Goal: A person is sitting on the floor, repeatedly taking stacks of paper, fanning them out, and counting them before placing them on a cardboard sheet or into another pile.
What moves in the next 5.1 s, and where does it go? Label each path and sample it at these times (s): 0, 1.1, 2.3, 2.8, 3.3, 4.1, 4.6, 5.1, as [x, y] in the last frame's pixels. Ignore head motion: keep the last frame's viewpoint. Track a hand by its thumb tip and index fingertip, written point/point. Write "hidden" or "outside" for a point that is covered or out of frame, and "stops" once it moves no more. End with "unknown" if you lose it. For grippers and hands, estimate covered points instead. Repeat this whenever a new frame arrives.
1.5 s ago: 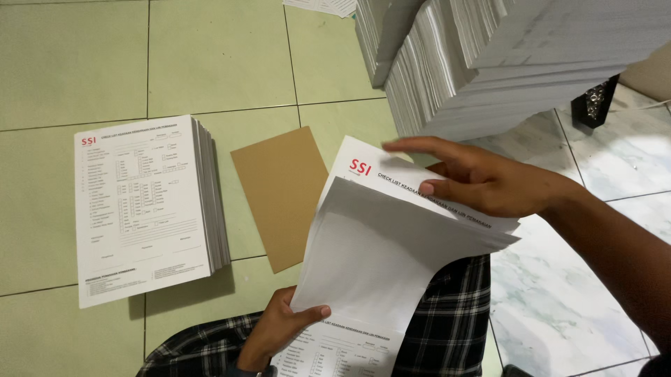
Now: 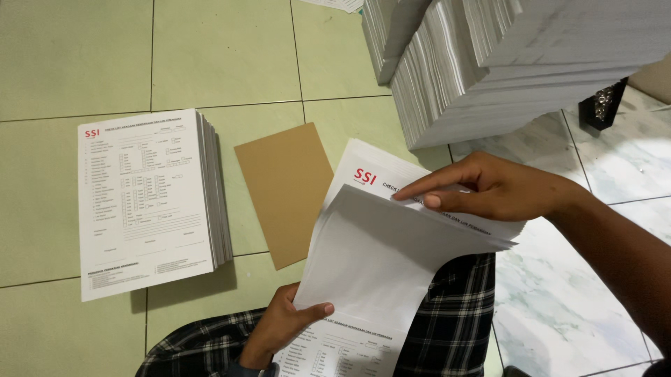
right hand: [431, 209]/[399, 204] [431, 205]/[397, 202] [426, 215]/[389, 188] [427, 223]/[402, 216] [427, 236]/[399, 220] [425, 227]/[389, 204] [424, 239]/[399, 227] [430, 257]/[398, 234]

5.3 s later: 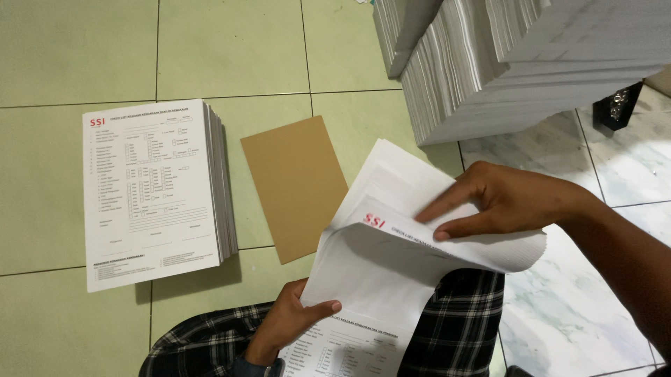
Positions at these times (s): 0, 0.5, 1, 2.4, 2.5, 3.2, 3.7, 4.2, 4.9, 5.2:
sheaf of white printed SSI checklist forms: [386, 261] [384, 260] [383, 261] [381, 260] [380, 259] [372, 290] [376, 279] stops
right hand: [442, 246]/[413, 228] [437, 255]/[411, 236] [430, 242]/[407, 225] [429, 241]/[412, 236] [428, 240]/[413, 232] [416, 250]/[441, 271] [425, 235]/[440, 269] [424, 246]/[396, 235] [430, 241]/[400, 204] [433, 264]/[405, 253]

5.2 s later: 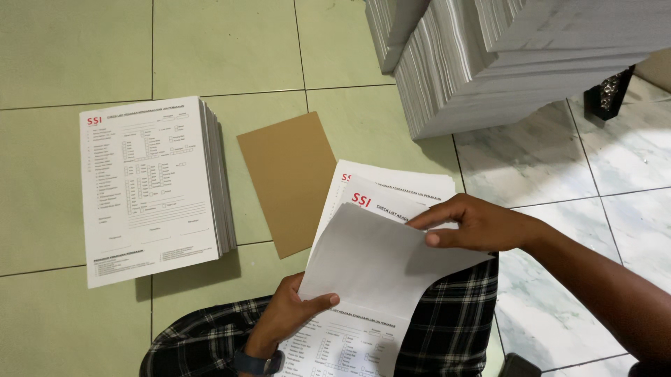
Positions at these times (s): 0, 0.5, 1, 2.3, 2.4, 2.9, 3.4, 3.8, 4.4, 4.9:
right hand: [427, 247]/[400, 238] [426, 238]/[401, 235] [420, 234]/[391, 227] [424, 258]/[401, 246] [423, 249]/[405, 242] [422, 255]/[398, 238] [424, 256]/[404, 245] [420, 245]/[396, 236] [419, 246]/[392, 234] [419, 250]/[390, 228]

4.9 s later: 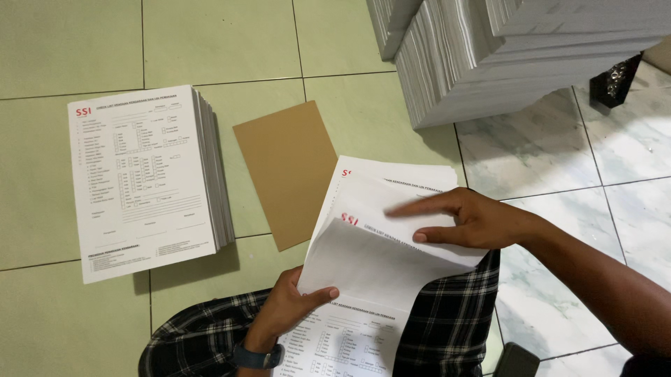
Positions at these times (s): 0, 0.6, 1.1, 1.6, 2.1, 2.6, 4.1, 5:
right hand: [419, 245]/[389, 222] [416, 245]/[393, 228] [417, 251]/[403, 246] [418, 258]/[399, 246] [417, 264]/[399, 249] [412, 251]/[398, 245] [411, 254]/[397, 246] [398, 261]/[390, 247]

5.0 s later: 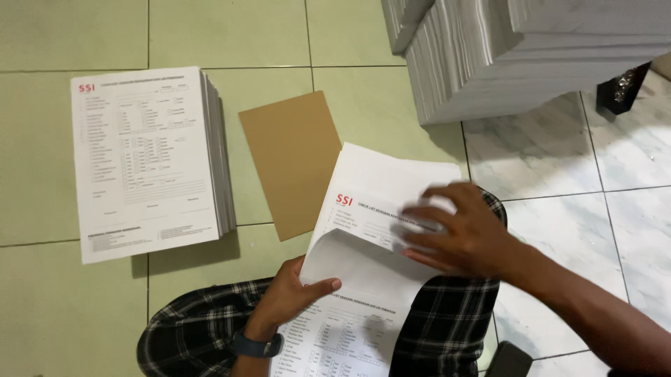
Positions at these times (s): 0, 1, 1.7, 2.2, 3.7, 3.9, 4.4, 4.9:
right hand: [405, 254]/[400, 239] [404, 243]/[378, 233] [409, 243]/[388, 247] [400, 248]/[378, 220] [401, 253]/[384, 246] [401, 255]/[386, 255] stops

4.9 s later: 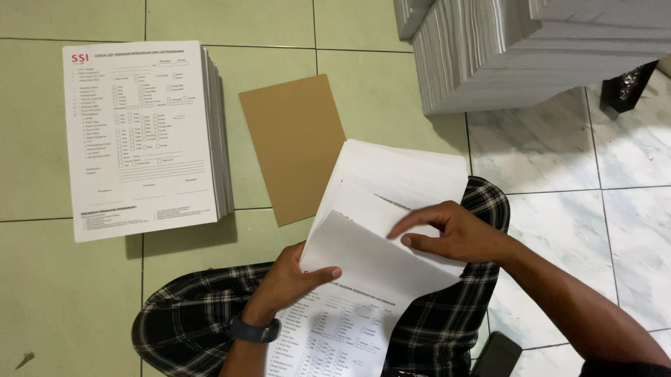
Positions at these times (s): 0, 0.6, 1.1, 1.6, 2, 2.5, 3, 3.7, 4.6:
sheaf of white printed SSI checklist forms: [368, 256] [368, 255] [368, 256] [367, 257] [360, 262] [348, 258] stops
left hand: [341, 275]/[340, 261] [342, 276]/[340, 261] [342, 276]/[340, 260] [342, 278]/[342, 262] [337, 273]/[333, 252] [334, 268]/[320, 265] [331, 268]/[320, 262] [328, 265]/[321, 261] [328, 266]/[326, 256]
right hand: [406, 248]/[389, 244] [404, 250]/[391, 242] [406, 257]/[390, 243] [405, 250]/[396, 235] [433, 251]/[392, 204] [380, 232]/[361, 238] [383, 232]/[364, 208] [384, 230]/[361, 217] [381, 241]/[363, 242]

